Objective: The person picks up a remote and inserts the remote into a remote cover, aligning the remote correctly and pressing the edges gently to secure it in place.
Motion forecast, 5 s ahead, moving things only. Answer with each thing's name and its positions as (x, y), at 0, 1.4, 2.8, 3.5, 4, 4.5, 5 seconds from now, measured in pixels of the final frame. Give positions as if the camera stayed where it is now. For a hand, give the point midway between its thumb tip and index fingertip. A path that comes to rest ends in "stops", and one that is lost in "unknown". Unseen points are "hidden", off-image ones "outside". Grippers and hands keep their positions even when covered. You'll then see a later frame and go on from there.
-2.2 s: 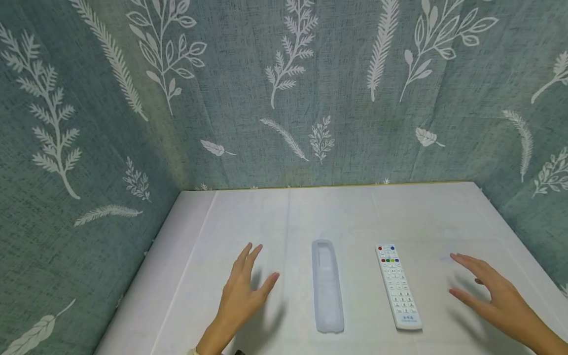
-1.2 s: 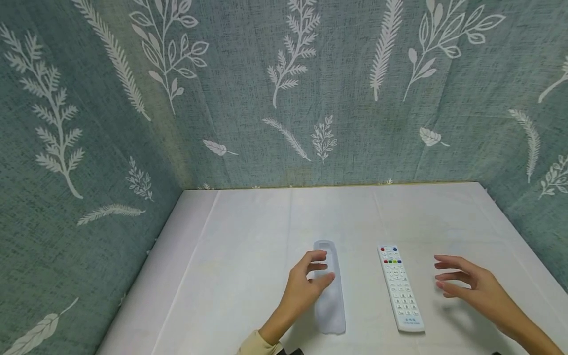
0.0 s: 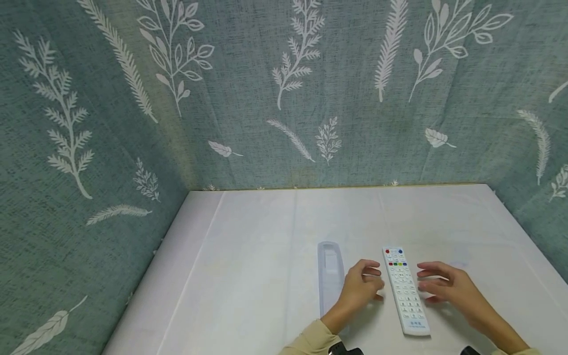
white remote control: (406, 290) (401, 279) (370, 261) (353, 250) (347, 244) (344, 240) (341, 230)
left hand: (374, 273) (380, 272) (350, 253) (334, 246) (328, 243) (327, 236) (323, 226)
right hand: (409, 271) (399, 265) (371, 249) (356, 240) (347, 240) (343, 233) (341, 225)

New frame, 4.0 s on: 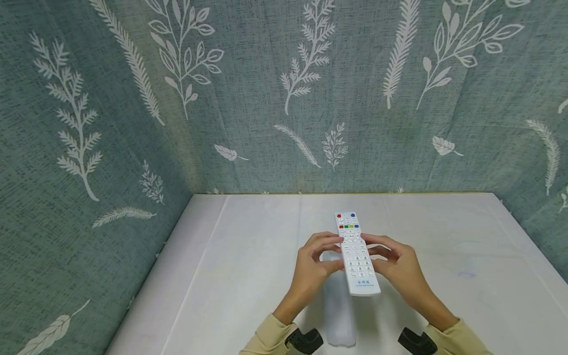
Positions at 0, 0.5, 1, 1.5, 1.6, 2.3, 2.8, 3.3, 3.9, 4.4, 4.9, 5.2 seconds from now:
white remote control: (356, 251) (353, 246) (351, 237) (347, 220) (346, 219) (344, 217) (342, 221) (340, 227) (337, 233) (336, 237) stops
left hand: (336, 250) (335, 242) (331, 232) (332, 224) (332, 223) (330, 219) (329, 222) (327, 225) (325, 233) (323, 236) stops
right hand: (355, 246) (351, 240) (349, 232) (344, 226) (344, 225) (343, 219) (342, 222) (340, 226) (335, 233) (333, 236) (334, 253) (335, 260)

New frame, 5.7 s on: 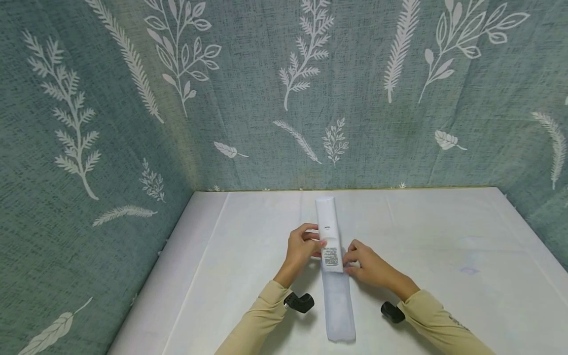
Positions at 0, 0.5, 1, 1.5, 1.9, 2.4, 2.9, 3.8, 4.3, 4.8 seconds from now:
white remote control: (329, 234) (326, 234) (329, 235) (332, 233) (340, 220) (347, 209) stops
translucent silicone remote cover: (337, 291) (337, 292) (337, 291) (340, 290) (343, 280) (347, 271) (346, 267) stops
left hand: (316, 235) (315, 235) (316, 238) (318, 233) (324, 230) (327, 229) (327, 224) stops
right hand: (337, 269) (340, 269) (334, 261) (333, 246) (341, 229) (348, 218) (349, 221) stops

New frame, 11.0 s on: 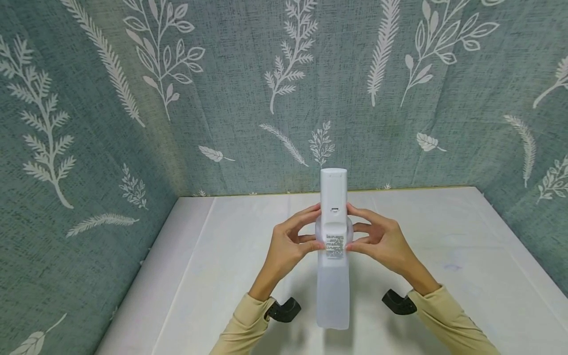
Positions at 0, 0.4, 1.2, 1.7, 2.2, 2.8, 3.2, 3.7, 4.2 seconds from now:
white remote control: (334, 220) (334, 220) (334, 220) (335, 221) (334, 223) (335, 223) (338, 228) stops
translucent silicone remote cover: (334, 270) (333, 271) (334, 270) (335, 269) (335, 269) (338, 275) stops

